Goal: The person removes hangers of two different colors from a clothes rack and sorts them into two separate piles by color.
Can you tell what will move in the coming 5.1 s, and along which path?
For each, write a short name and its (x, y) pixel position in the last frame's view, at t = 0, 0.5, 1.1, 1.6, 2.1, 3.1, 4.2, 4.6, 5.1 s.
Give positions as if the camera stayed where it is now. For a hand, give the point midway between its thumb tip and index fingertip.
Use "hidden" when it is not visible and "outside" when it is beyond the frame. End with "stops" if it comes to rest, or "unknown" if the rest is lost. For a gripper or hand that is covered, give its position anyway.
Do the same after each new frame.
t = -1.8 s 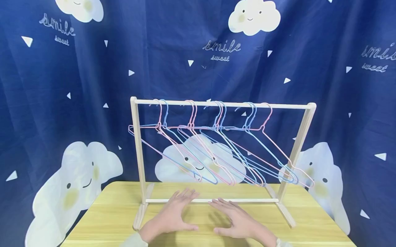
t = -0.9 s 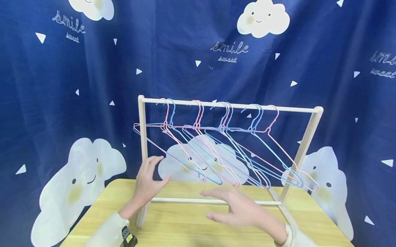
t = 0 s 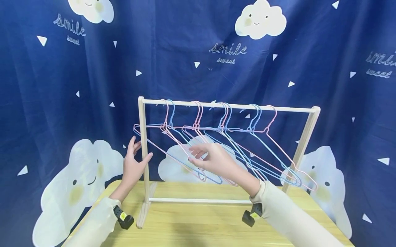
pink wire hanger: (169, 142) (169, 142) (169, 142) (168, 142) (167, 142) (168, 140) (193, 144) (197, 160) (193, 186)
left hand: (141, 145) (144, 149) (145, 151) stops
right hand: (187, 156) (183, 149) (183, 151) (182, 158) (185, 155) (191, 144) (225, 156) (232, 173) (227, 199)

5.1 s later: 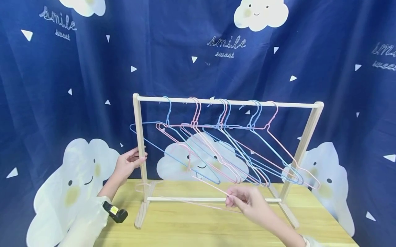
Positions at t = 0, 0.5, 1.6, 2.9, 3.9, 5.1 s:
pink wire hanger: (192, 187) (193, 202) (211, 217) (246, 235) stops
right hand: (226, 200) (225, 213) (242, 221) (284, 241) (282, 240) (272, 228)

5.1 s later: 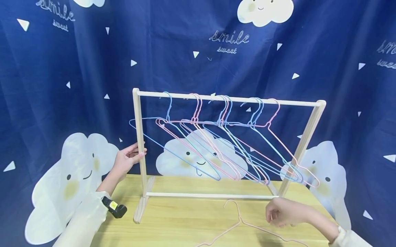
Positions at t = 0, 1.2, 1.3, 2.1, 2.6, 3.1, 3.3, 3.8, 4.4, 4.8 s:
pink wire hanger: (197, 139) (197, 139) (197, 139) (196, 138) (195, 138) (195, 139) (195, 139) (194, 139) (201, 136) (212, 131)
right hand: (271, 226) (220, 156) (220, 155) (214, 155) (213, 156) (215, 153) (215, 151) (216, 146) (224, 139) (238, 136)

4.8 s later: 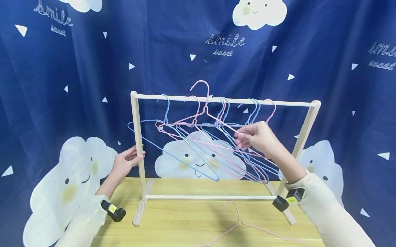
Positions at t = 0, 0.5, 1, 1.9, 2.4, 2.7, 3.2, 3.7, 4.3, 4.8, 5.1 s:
pink wire hanger: (210, 132) (233, 137) (252, 151) (258, 183) (254, 199) (252, 206) (244, 220) (241, 218) (243, 221) (244, 225) (244, 228)
right hand: (235, 137) (260, 145) (281, 165) (292, 195) (289, 207) (289, 213) (281, 222) (276, 222) (276, 225) (279, 229) (278, 232)

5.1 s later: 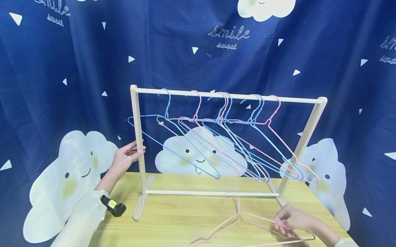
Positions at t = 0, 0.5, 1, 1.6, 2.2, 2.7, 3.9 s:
right hand: (278, 230) (274, 232) (278, 235) (283, 233) (283, 231) (276, 219) (246, 160)

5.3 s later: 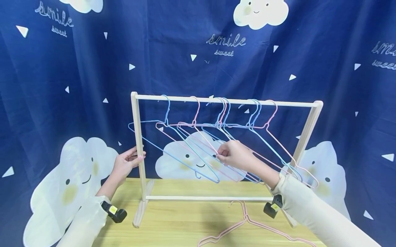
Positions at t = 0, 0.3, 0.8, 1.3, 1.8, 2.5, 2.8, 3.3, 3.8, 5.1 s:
pink wire hanger: (199, 141) (196, 143) (199, 140) (220, 136) (238, 150) (245, 178) (235, 188) (228, 195) (231, 209) (249, 224)
left hand: (140, 151) (140, 151) (140, 152) (139, 158) (139, 162) stops
right hand: (217, 159) (218, 152) (224, 145) (247, 145) (268, 167) (274, 189) (268, 197) (262, 202) (264, 211) (283, 224)

